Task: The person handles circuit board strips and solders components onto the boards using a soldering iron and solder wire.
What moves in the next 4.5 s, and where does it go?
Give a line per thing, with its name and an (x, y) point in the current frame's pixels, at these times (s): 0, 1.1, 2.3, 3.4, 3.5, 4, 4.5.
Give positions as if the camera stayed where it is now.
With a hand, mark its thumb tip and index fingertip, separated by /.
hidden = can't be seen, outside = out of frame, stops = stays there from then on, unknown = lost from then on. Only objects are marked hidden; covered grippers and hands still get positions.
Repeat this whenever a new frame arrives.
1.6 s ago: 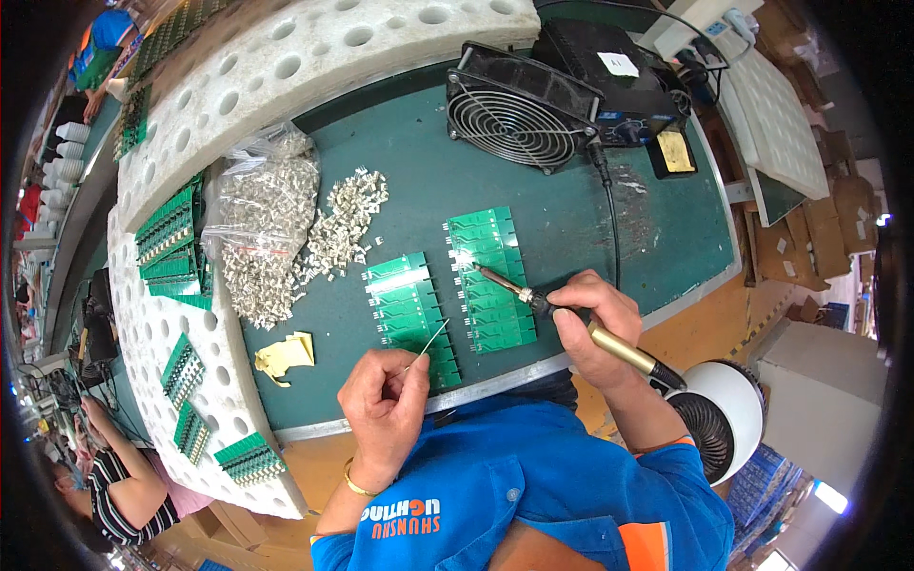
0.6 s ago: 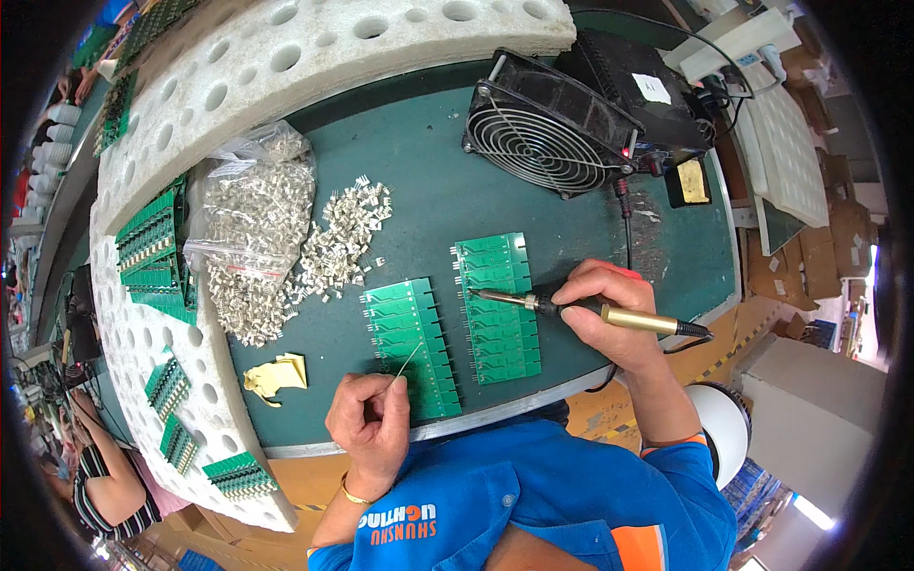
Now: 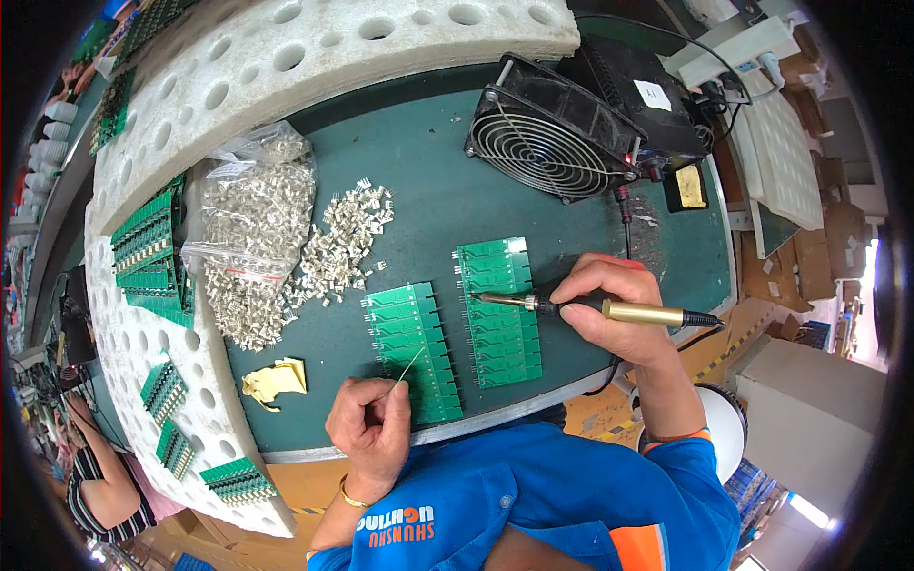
soldering iron with gold handle: (588, 307) (591, 307) (596, 326) (590, 330) stops
thin solder wire: (407, 368) (406, 369) (451, 335) (455, 331) (456, 330) (454, 336) (443, 338)
left hand: (402, 381)/(388, 392) (402, 380)/(390, 391) (447, 345)/(442, 348) unknown
right hand: (559, 311)/(558, 298) (564, 311)/(562, 298) (566, 330)/(571, 312) (558, 335)/(563, 315) (559, 335)/(563, 315) (562, 345)/(566, 322) (570, 339)/(576, 318)

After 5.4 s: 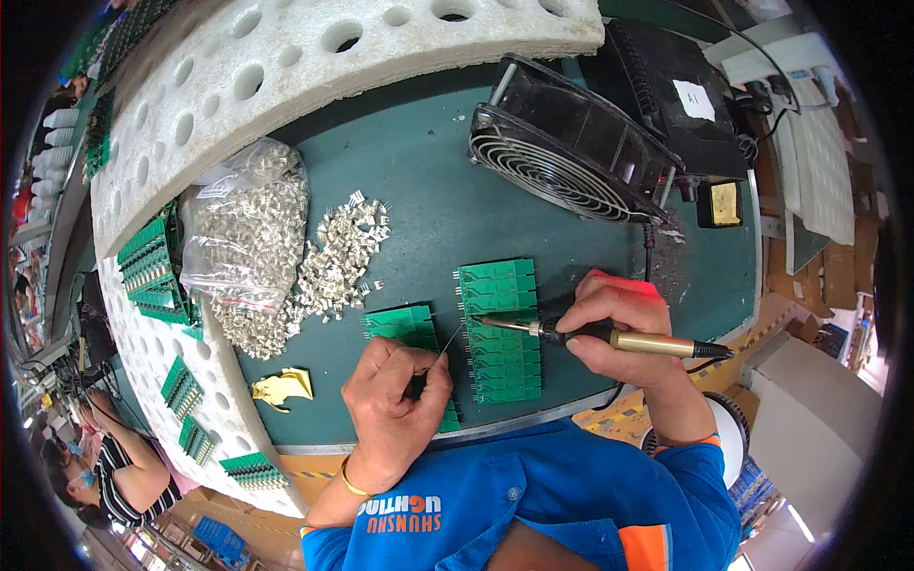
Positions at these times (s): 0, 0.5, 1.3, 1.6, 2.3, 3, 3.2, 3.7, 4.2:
soldering iron with gold handle: (597, 337) (598, 335) (620, 358) (591, 405) (567, 460) (582, 432) (577, 427) (567, 417) (566, 434)
thin solder wire: (448, 343) (451, 345) (449, 363) (507, 405) (516, 471) (453, 400) (446, 384) (436, 381) (450, 390)
left hand: (437, 360)/(435, 363) (439, 363)/(434, 365) (445, 378)/(434, 382) (480, 425)/(480, 414) (501, 478)/(495, 469) (436, 423)/(431, 424) (426, 406)/(423, 405) (426, 395)/(418, 405) (438, 402)/(431, 413)
right hand: (564, 346)/(566, 325) (566, 344)/(561, 326) (603, 360)/(604, 341) (590, 450)/(570, 389) (529, 460)/(551, 461) (553, 439)/(572, 423) (549, 445)/(565, 413) (537, 424)/(552, 402) (540, 430)/(553, 415)

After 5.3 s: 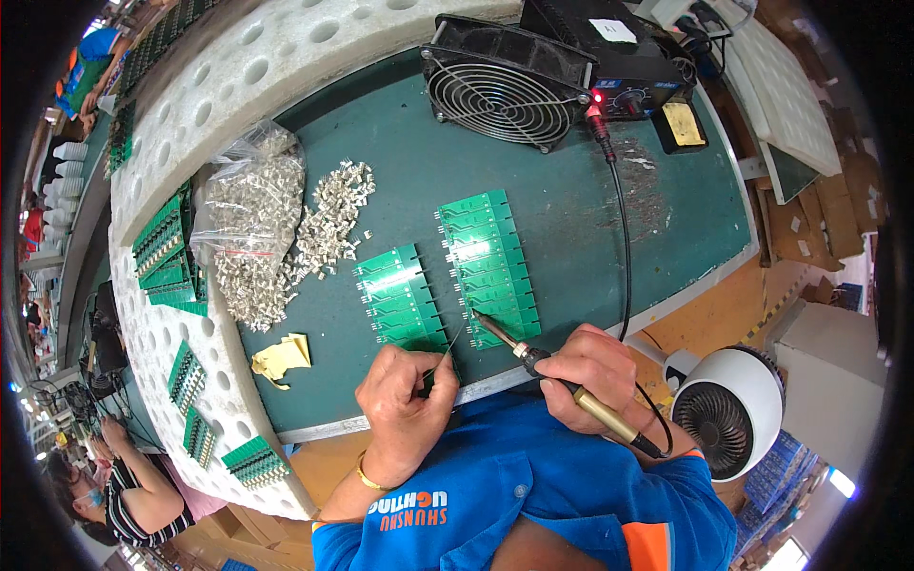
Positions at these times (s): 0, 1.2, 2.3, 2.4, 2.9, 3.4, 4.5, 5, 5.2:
soldering iron with gold handle: (563, 383) (562, 385) (553, 403) (553, 403) (551, 402) (556, 404) (562, 401) stops
right hand: (538, 374)/(541, 368) (539, 377)/(542, 368) (525, 410)/(533, 386) (526, 410)/(533, 387) (524, 410)/(533, 385) (531, 412)/(541, 389) (541, 395)/(545, 382) stops

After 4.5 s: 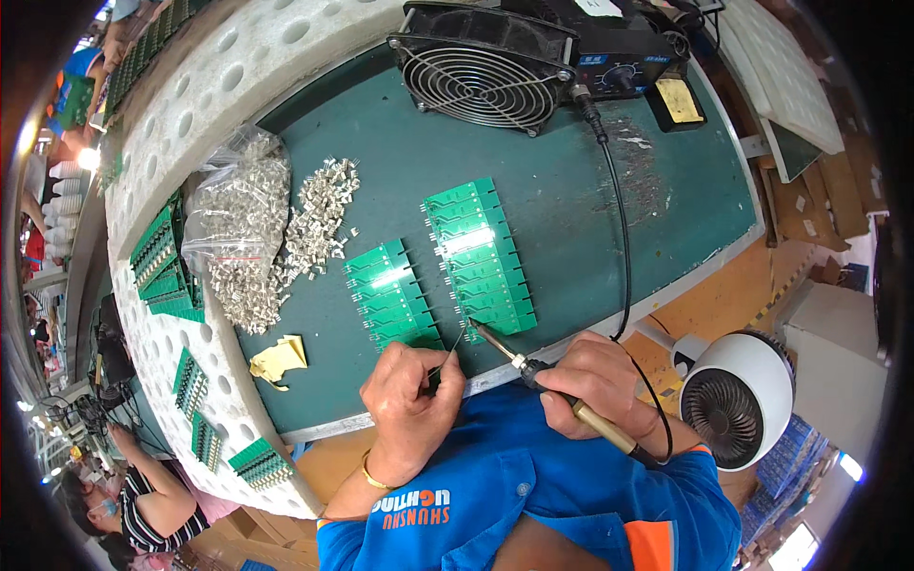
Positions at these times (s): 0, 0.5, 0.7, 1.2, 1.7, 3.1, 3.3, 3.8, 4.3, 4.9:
soldering iron with gold handle: (561, 395) (563, 391) (561, 393) (557, 401) (556, 405) (554, 408) (554, 408) (556, 409) (586, 368) (593, 345)
thin solder wire: (457, 343) (459, 338) (461, 338) (464, 339) (465, 342) hidden (461, 341) (462, 342) (481, 359) hidden
right hand: (540, 389)/(542, 376) (542, 382)/(544, 373) (540, 388)/(542, 375) (535, 394)/(536, 380) (534, 404)/(539, 387) (533, 412)/(537, 393) (532, 412)/(537, 391) (536, 410)/(541, 391) (559, 372)/(563, 353) (567, 357)/(557, 339)

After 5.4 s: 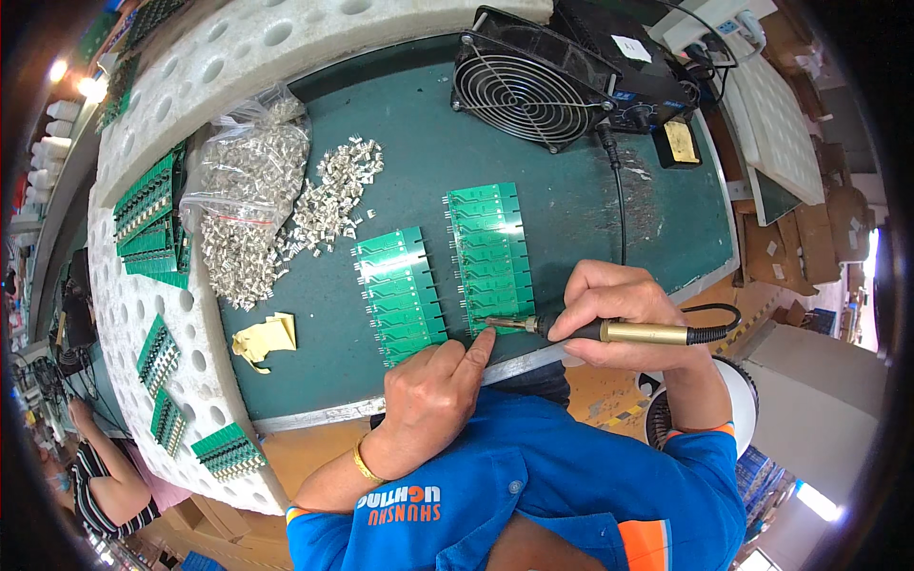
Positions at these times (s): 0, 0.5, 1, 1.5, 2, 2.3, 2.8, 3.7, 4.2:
soldering iron with gold handle: (594, 330) (594, 326) (598, 323) (605, 361) (574, 394) (568, 395) (565, 394) (562, 398) (553, 407)
thin solder wire: hidden hidden hidden (459, 366) (459, 345) (461, 345) (462, 346) hidden hidden
right hand: (570, 349)/(560, 332) (571, 346)/(558, 334) (572, 344)/(559, 328) (591, 370)/(588, 345) (551, 396)/(559, 371) (543, 395)/(552, 375) (542, 394)/(550, 374) (539, 400)/(548, 379) (530, 414)/(543, 390)

